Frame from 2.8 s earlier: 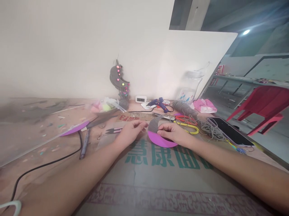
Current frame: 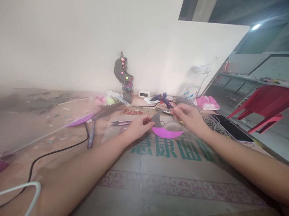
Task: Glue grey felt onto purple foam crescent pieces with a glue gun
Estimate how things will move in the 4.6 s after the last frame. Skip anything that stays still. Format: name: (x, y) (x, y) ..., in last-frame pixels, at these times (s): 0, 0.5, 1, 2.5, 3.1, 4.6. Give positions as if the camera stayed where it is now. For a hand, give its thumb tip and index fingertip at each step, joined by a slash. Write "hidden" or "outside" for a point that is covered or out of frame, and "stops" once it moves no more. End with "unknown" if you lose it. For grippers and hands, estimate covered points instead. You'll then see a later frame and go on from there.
purple foam crescent partly wrapped in grey yarn: (160, 131) (161, 131) (161, 132) (159, 137) stops
small pink thread snips: (121, 123) (125, 113) (128, 102) (167, 127) (168, 121) (164, 129)

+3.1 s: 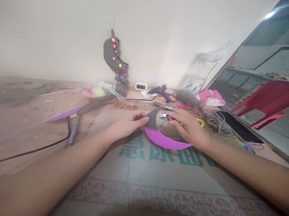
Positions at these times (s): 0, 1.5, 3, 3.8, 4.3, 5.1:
small pink thread snips: (166, 118) (161, 127) (166, 118) (167, 117) (168, 115) (165, 124)
right hand: (169, 122)/(163, 114) (163, 131)/(159, 125) (169, 122)/(165, 115) (168, 120)/(165, 115) (170, 119)/(167, 114) (167, 127)/(162, 121)

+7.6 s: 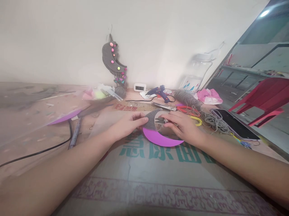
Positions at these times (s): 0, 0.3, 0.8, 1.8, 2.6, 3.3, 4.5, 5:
purple foam crescent partly wrapped in grey yarn: (152, 134) (151, 132) (153, 130) (153, 123) (155, 124) (152, 119) (151, 117) (150, 116)
small pink thread snips: (163, 121) (163, 123) (170, 108) (95, 121) stops
dark blue glue gun: (158, 91) (158, 91) (158, 91) (158, 91) (158, 91) (158, 91) (177, 86) (184, 115)
left hand: (150, 119)/(147, 125) (148, 116)/(145, 122) (150, 117)/(148, 123) (147, 113)/(145, 116) (150, 118)/(147, 118) (147, 115)/(143, 116) (147, 113)/(142, 116) (146, 113)/(141, 116)
right hand: (165, 124)/(159, 118) (165, 127)/(159, 120) (172, 110)/(167, 107) (160, 96)/(156, 96) (175, 117)/(178, 121) (182, 107)/(178, 107) (171, 92)/(174, 91) (176, 121)/(177, 122)

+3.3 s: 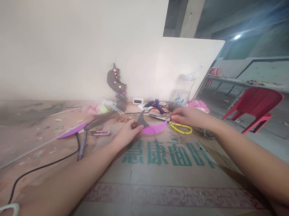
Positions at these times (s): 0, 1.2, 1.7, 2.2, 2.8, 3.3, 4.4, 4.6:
dark blue glue gun: (154, 104) (168, 101) (174, 124) (173, 128) (171, 128) stops
right hand: (172, 118)/(171, 118) (164, 106)/(166, 104) (168, 130)/(169, 131) (167, 133)/(168, 130) stops

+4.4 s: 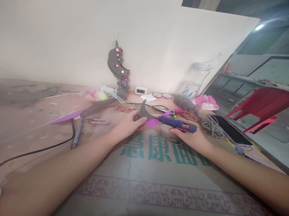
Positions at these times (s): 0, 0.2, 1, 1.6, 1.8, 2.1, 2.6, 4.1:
purple foam crescent partly wrapped in grey yarn: (151, 121) (151, 121) (153, 121) (154, 121) (154, 121) (154, 120) (150, 116) (155, 131)
dark blue glue gun: (178, 124) (178, 124) (211, 93) (160, 89) (159, 94) (163, 95) stops
left hand: (148, 118)/(146, 120) (148, 119)/(146, 120) (150, 119)/(147, 120) (149, 119)/(146, 121) (150, 118)/(146, 120) (149, 117)/(145, 120) (145, 114)/(140, 118) (149, 121)/(145, 126)
right hand: (170, 129)/(171, 125) (170, 128)/(172, 125) (193, 102)/(186, 111) (159, 94)/(158, 94) (160, 98)/(160, 98) (177, 94)/(175, 89) (161, 129)/(158, 133) (161, 127)/(162, 128)

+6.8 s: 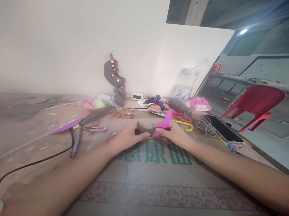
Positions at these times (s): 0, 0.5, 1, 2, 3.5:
purple foam crescent partly wrapped in grey yarn: (155, 131) (152, 126) (149, 120) (152, 128) (154, 132)
left hand: (149, 133)/(146, 136) (147, 128)/(143, 134) (145, 123)/(139, 132) (145, 125)/(142, 132) (147, 128)/(144, 133)

